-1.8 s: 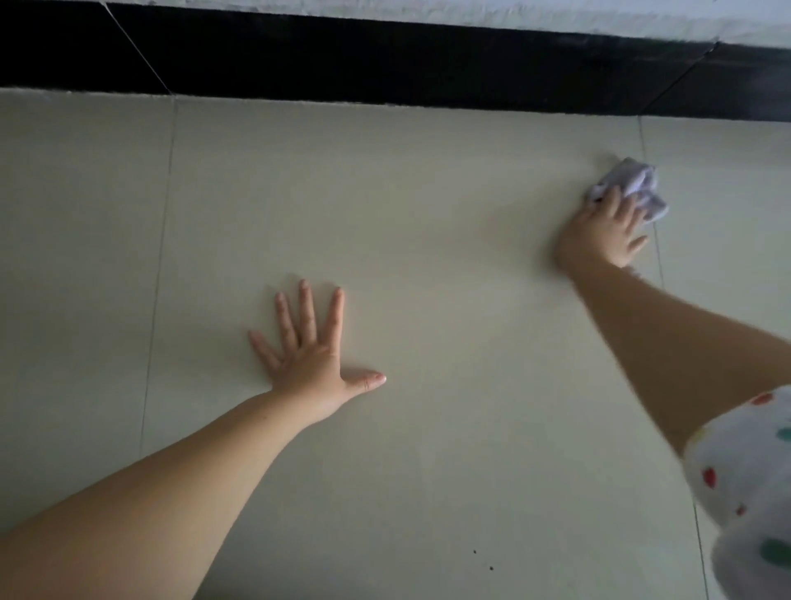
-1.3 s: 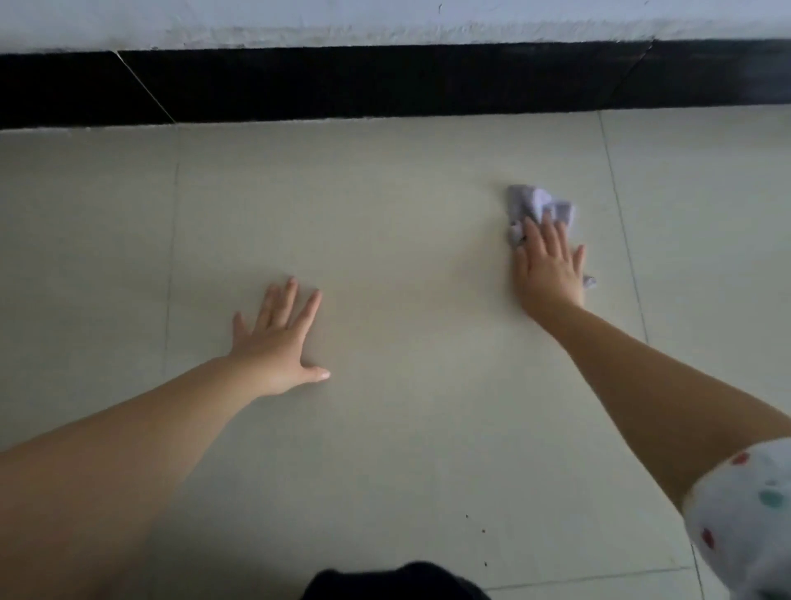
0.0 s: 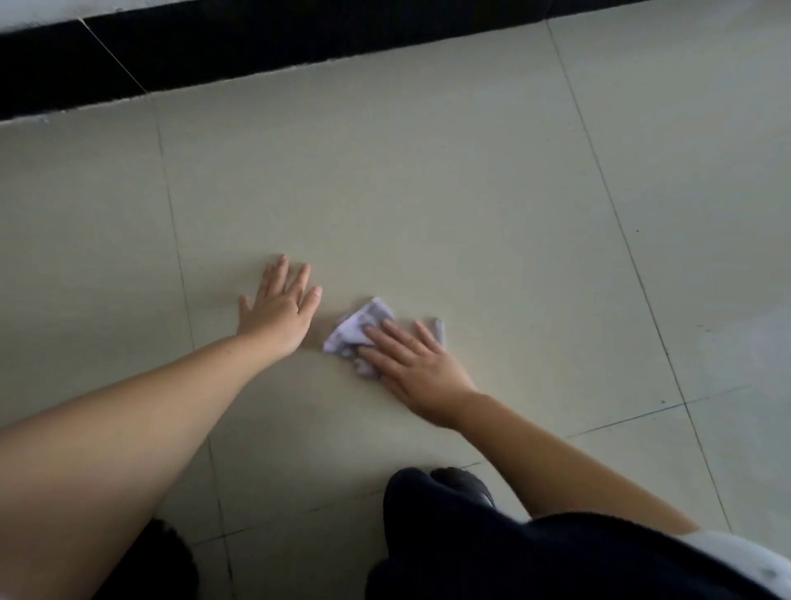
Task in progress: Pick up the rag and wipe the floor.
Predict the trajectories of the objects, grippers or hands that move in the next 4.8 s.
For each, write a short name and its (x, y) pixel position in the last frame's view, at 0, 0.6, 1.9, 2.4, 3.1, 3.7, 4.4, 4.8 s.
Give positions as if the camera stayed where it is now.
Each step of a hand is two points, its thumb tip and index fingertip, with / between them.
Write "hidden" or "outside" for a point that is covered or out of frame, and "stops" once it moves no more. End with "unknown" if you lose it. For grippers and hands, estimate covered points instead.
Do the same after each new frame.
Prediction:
light purple rag: (374, 334) (385, 352) (482, 283) (692, 206) (534, 288) (679, 221) (753, 188) (627, 89)
left hand: (314, 288)/(303, 263) (341, 357)/(323, 308) (475, 210)/(468, 170) (498, 237)/(465, 155) (506, 234)/(469, 157) (574, 237)/(551, 165) (590, 270)/(554, 187) (585, 274)/(553, 188)
right hand: (387, 377)/(372, 351) (394, 399)/(374, 369) (463, 326)/(456, 298) (638, 213)/(667, 197) (499, 307)/(513, 295) (637, 241)/(653, 219) (705, 200)/(728, 181) (620, 124)/(603, 96)

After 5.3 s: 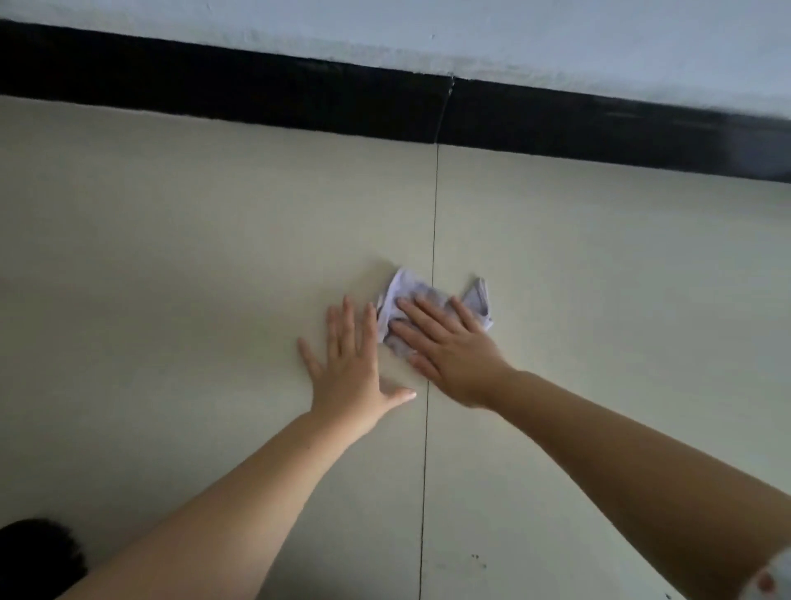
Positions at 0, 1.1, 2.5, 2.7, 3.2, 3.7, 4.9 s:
light purple rag: (424, 312) (658, 234) (699, 371) (481, 369) (704, 442) (636, 447) outside
left hand: (418, 385)/(366, 299) (434, 372)/(381, 286) (428, 388)/(420, 328) (414, 409)/(411, 349) (432, 420)/(439, 366) (418, 417)/(434, 367) (635, 398)/(632, 305)
right hand: (411, 351)/(403, 328) (610, 233)/(637, 223) (643, 371)/(671, 352) (437, 405)/(451, 363) (646, 440)/(674, 417) (599, 481)/(605, 437) (750, 445)/(770, 417)

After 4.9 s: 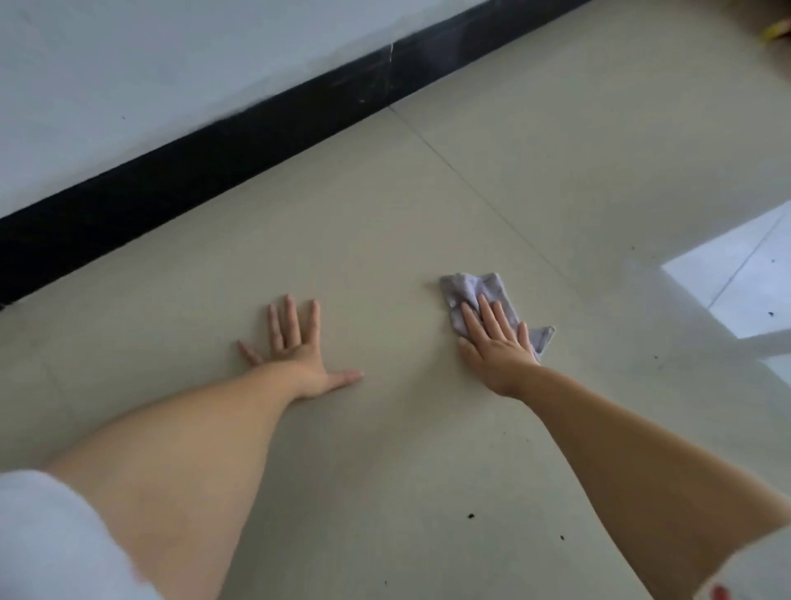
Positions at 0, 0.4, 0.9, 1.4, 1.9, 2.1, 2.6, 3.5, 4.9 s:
light purple rag: (483, 309) (490, 283) (397, 351) (442, 266) (471, 205) (316, 272) (473, 188) (305, 247) (500, 188)
left hand: (363, 374)/(314, 301) (362, 379)/(310, 304) (364, 376)/(313, 304) (362, 377)/(311, 302) (364, 374)/(309, 300) (363, 373)/(305, 309) (362, 375)/(304, 298) (368, 384)/(306, 307) (455, 301)/(413, 260)
right hand: (460, 338)/(464, 303) (452, 307)/(470, 276) (369, 386)/(379, 353) (413, 298)/(422, 265) (438, 222)/(451, 203) (310, 311)/(300, 281) (451, 203)/(457, 187) (319, 275)/(294, 267) (479, 218)/(479, 192)

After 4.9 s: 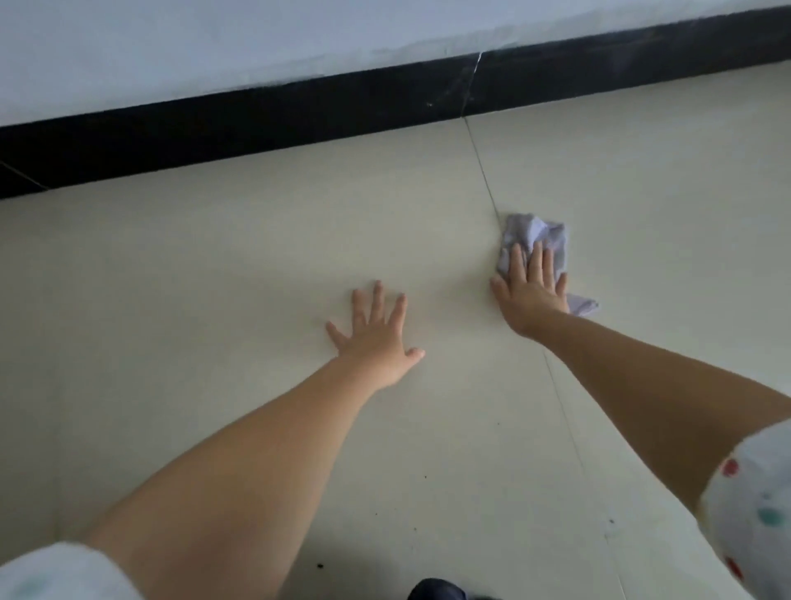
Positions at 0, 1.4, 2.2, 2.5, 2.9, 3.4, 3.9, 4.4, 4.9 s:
light purple rag: (535, 254) (635, 275) (485, 201) (540, 146) (397, 188) (521, 190) (529, 302) (538, 341) (406, 422)
left hand: (421, 352)/(403, 291) (450, 341)/(429, 253) (455, 336)/(422, 247) (455, 336)/(426, 244) (455, 339)/(422, 251) (457, 337)/(425, 246) (457, 336)/(425, 244) (361, 349)/(357, 304) (346, 400)/(326, 355)
right hand: (495, 276)/(515, 247) (596, 282)/(616, 261) (459, 223)/(457, 201) (521, 160)/(522, 137) (389, 217)/(373, 197) (500, 212)/(500, 187) (489, 325)/(506, 293) (509, 364)/(519, 325) (417, 453)/(383, 421)

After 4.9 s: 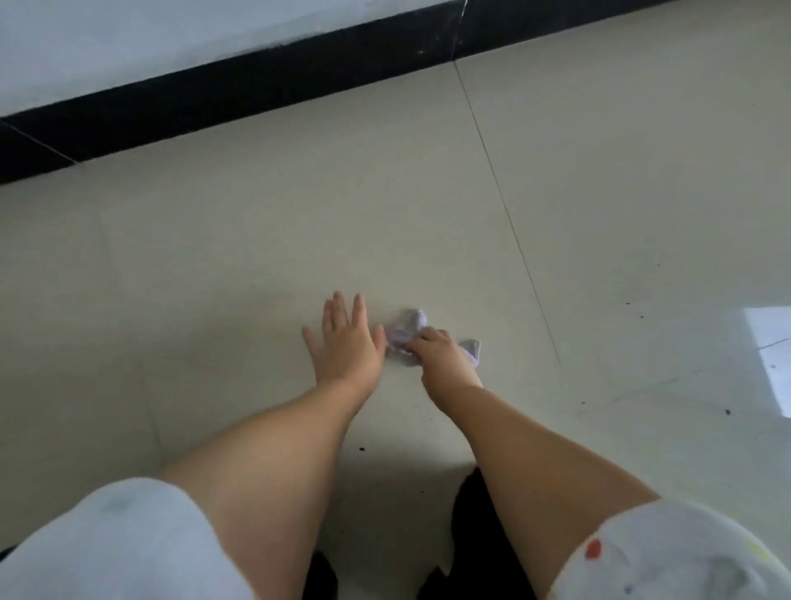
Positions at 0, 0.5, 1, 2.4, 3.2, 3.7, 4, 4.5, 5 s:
light purple rag: (420, 339) (723, 326) hidden hidden hidden hidden hidden hidden hidden
left hand: (373, 324)/(351, 291) (308, 389)/(307, 280) unknown
right hand: (431, 360)/(402, 340) outside/(713, 376) unknown

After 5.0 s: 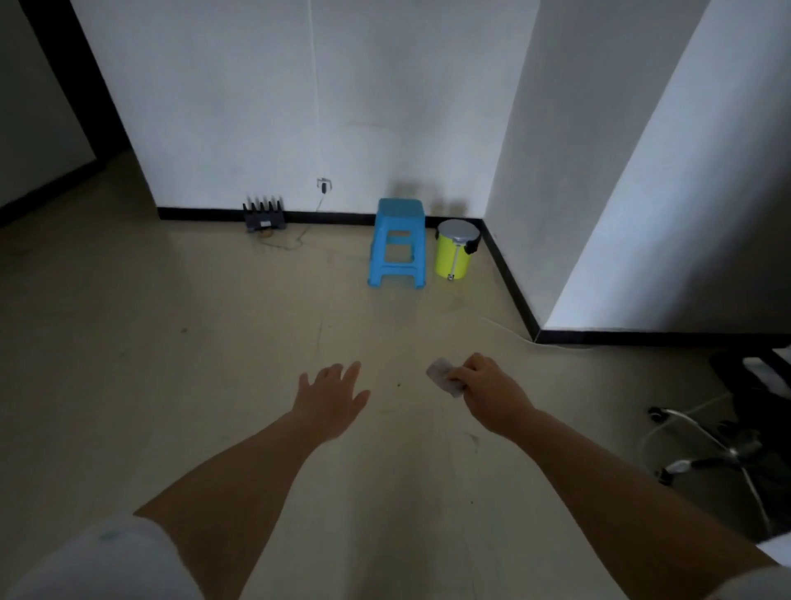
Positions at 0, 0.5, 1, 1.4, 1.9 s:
light purple rag: (446, 376) (423, 244) (400, 192) (400, 170) (418, 178)
left hand: (366, 386)/(356, 356) (367, 251)/(359, 240) (355, 195)/(350, 189) (361, 164)/(358, 161) (390, 179)/(385, 178)
right hand: (467, 383)/(450, 372) (436, 246)/(427, 245) (407, 193)/(402, 193) (408, 170)/(403, 170) (423, 177)/(419, 179)

